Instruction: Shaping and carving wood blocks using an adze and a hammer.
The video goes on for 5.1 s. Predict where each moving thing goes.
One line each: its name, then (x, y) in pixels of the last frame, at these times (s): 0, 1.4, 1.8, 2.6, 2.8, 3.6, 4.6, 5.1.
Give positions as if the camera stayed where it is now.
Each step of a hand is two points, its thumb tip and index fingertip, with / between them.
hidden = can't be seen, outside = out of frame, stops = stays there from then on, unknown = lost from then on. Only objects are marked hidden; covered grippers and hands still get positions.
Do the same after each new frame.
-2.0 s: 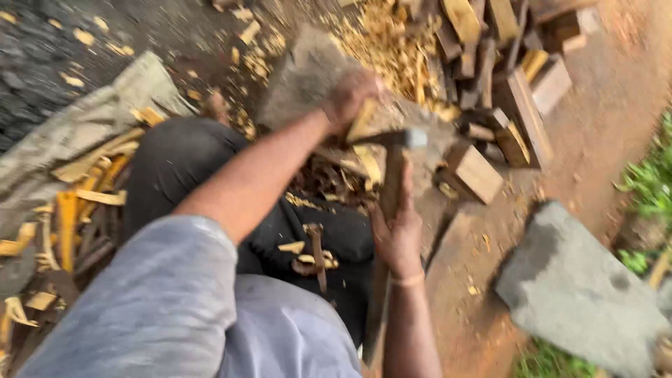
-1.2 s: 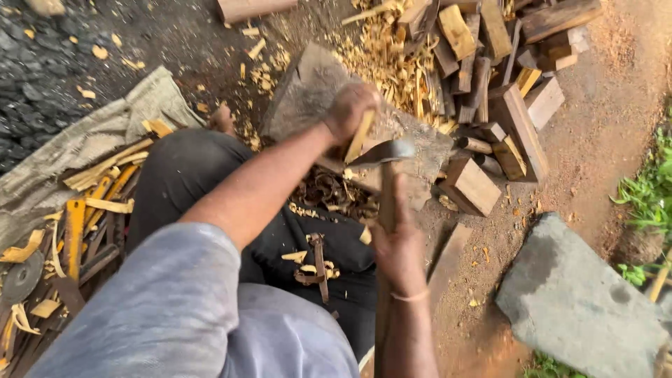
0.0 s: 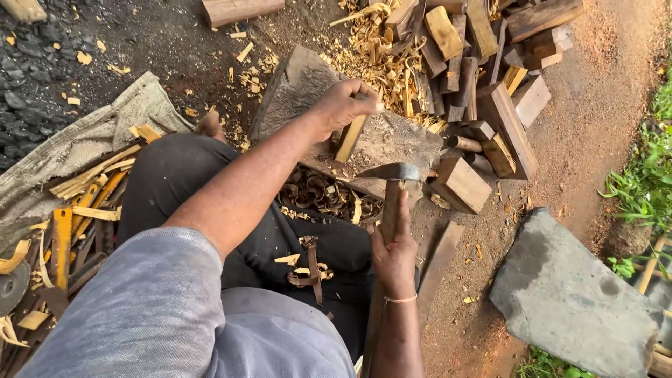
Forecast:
adze with wooden handle: (391, 210) (566, 230) (523, 209) (461, 210) (406, 184) (395, 180) (404, 184) (387, 186)
left hand: (382, 110)/(374, 98) (372, 108)/(370, 123) (372, 112)/(369, 123) (373, 112)/(370, 122) (373, 112)/(366, 121) (371, 106)/(362, 117) (374, 111)/(362, 121) (377, 108)/(369, 118)
right hand: (370, 229)/(406, 187) (471, 242)/(542, 213) (470, 237)/(550, 210) (432, 231)/(441, 211) (379, 208)/(421, 157) (376, 204)/(417, 152) (386, 213)/(417, 167) (375, 210)/(406, 168)

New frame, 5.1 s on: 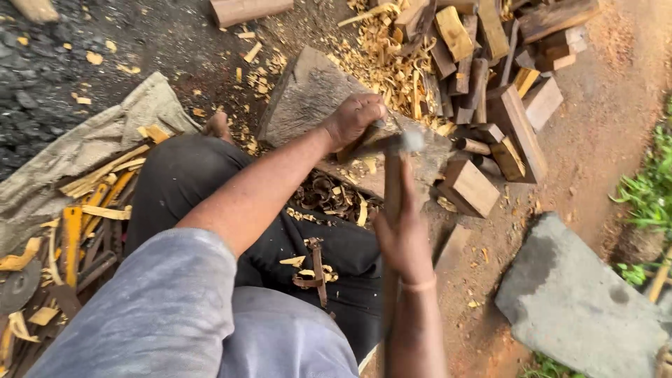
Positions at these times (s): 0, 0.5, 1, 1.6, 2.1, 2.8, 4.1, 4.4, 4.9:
adze with wooden handle: (394, 191) (390, 197) (470, 207) (408, 192) (506, 224) (423, 195) hidden (384, 191) (628, 328)
left hand: (384, 113)/(376, 123) (374, 105)/(364, 115) (382, 120)/(370, 124) (381, 116)/(368, 122) (380, 122)/(369, 127) (379, 122)/(370, 130) (381, 121)/(371, 125) (371, 101)/(362, 108) (380, 115)/(371, 121)
right hand: (382, 216)/(413, 174) (370, 221)/(409, 169) (443, 233)/(499, 189) (390, 213)/(436, 178) (443, 238)/(476, 210) (425, 244)/(499, 207) unknown

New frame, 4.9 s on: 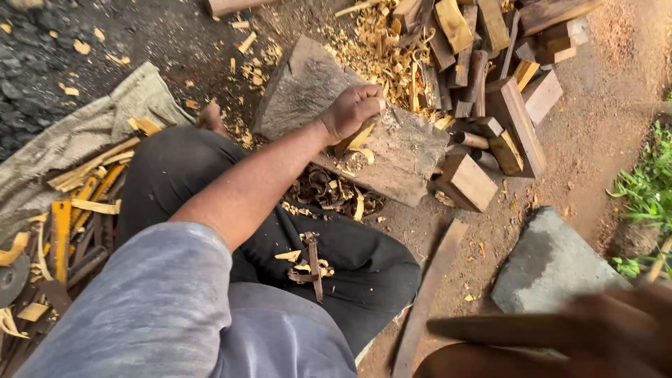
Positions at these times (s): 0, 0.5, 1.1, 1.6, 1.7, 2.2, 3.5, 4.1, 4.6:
adze with wooden handle: (630, 325) (377, 187) (402, 191) (623, 318) (503, 239) (397, 207) (392, 208) (403, 203) (424, 191)
small yellow-brown wood piece: (357, 133) (348, 121) (358, 135) (359, 143) (358, 142) (362, 127) (362, 125) (364, 137) (361, 145)
left hand: (381, 107)/(372, 113) (359, 86)/(358, 97) (382, 108)/(372, 115) (380, 107)/(370, 114) (381, 108)/(373, 115) (381, 90)/(378, 94) (389, 120)/(377, 99) (384, 106)/(380, 114) (385, 119)/(375, 119)
right hand: (386, 218)/(420, 174) (366, 208)/(398, 161) (375, 222)/(405, 177) (523, 264)/(516, 282) (425, 230)/(436, 211) (374, 225)/(414, 184) (370, 228)/(409, 187) (382, 233)/(421, 188) (395, 219)/(443, 172)

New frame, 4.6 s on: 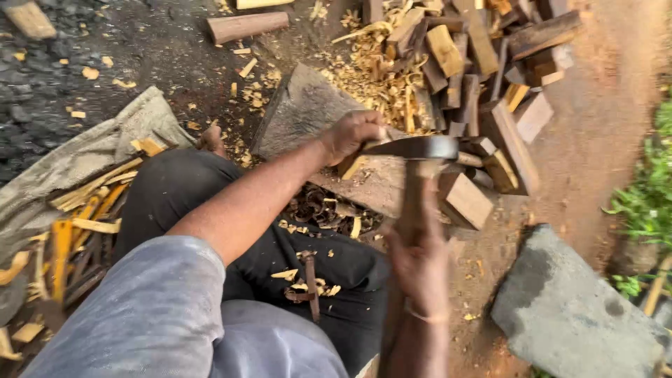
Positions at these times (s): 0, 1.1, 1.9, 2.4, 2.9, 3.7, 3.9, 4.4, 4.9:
adze with wooden handle: (416, 202) (446, 204) (406, 195) (384, 202) (390, 204) (379, 210) (407, 207) (377, 219) (539, 269)
small yellow-brown wood piece: (355, 159) (356, 153) (356, 141) (352, 150) (353, 155) (352, 152) (350, 154) (360, 158) (353, 156)
left hand: (378, 133)/(368, 133) (378, 134)/(369, 135) (368, 122)/(363, 131) (368, 119)/(357, 128) (369, 125)/(364, 133) (366, 118)/(366, 131) (367, 125)/(362, 136) (380, 138)/(371, 142) (369, 128)/(362, 138)
right hand: (389, 229)/(433, 183) (414, 240)/(442, 205) (380, 228)/(406, 180) (367, 234)/(395, 185) (378, 233)/(390, 189) (363, 233)/(394, 187) (391, 242)/(421, 199) (362, 237)/(391, 191) (443, 285)/(469, 271)

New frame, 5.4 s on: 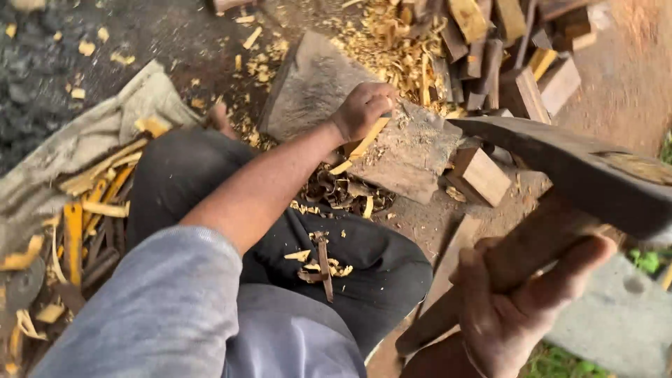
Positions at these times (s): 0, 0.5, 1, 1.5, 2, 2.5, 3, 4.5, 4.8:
adze with wooden handle: (546, 236) (409, 207) (442, 211) (447, 201) (460, 204) (462, 203) (446, 202) (402, 195) (544, 243)
left hand: (388, 99)/(383, 110) (388, 81)/(388, 92) (387, 90)/(391, 112) (389, 109)/(384, 118) (393, 108)/(388, 120) (391, 116)/(382, 123) (390, 111)/(386, 125) (386, 104)/(382, 119) (387, 99)/(384, 113)
right hand: (460, 258)/(518, 232) (386, 233)/(425, 190) (410, 241)/(463, 196) (412, 229)/(470, 181) (429, 232)/(484, 186) (429, 227)/(484, 190) (416, 225)/(463, 185) (390, 220)/(431, 165) (467, 249)/(578, 233)

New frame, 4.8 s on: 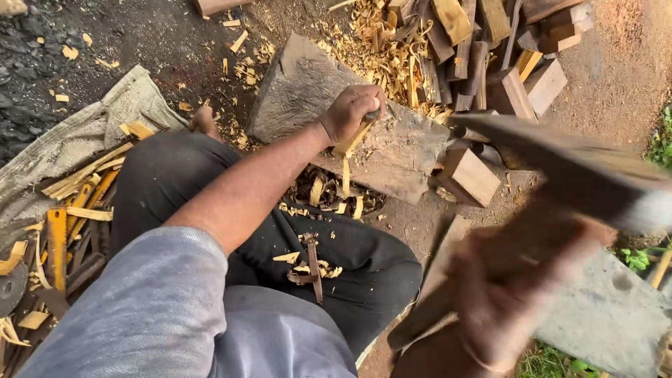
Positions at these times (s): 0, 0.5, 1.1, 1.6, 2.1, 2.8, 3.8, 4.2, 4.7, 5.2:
adze with wooden handle: (530, 236) (503, 233) (389, 200) (400, 194) (402, 187) (400, 188) (487, 221) (577, 245) (407, 199) (412, 195)
small yellow-brown wood piece: (355, 134) (355, 133) (356, 131) (353, 141) (354, 138) (354, 135) (357, 147) (356, 146) (356, 156) (356, 147)
left hand: (377, 103)/(374, 117) (377, 100)/(375, 114) (376, 87)/(378, 108) (377, 116)/(378, 123) (376, 102)/(379, 120) (374, 102)/(376, 117) (379, 117)/(378, 131) (379, 118)/(373, 132) (379, 122)/(376, 133) (379, 112)/(382, 125)
right hand: (457, 245)/(563, 225) (427, 243)/(495, 214) (371, 225)/(408, 176) (387, 217)/(424, 172) (375, 218)/(425, 169) (375, 218)/(420, 171) (435, 237)/(473, 214) (487, 263)/(627, 242) (383, 230)/(426, 185) (384, 224)/(433, 177)

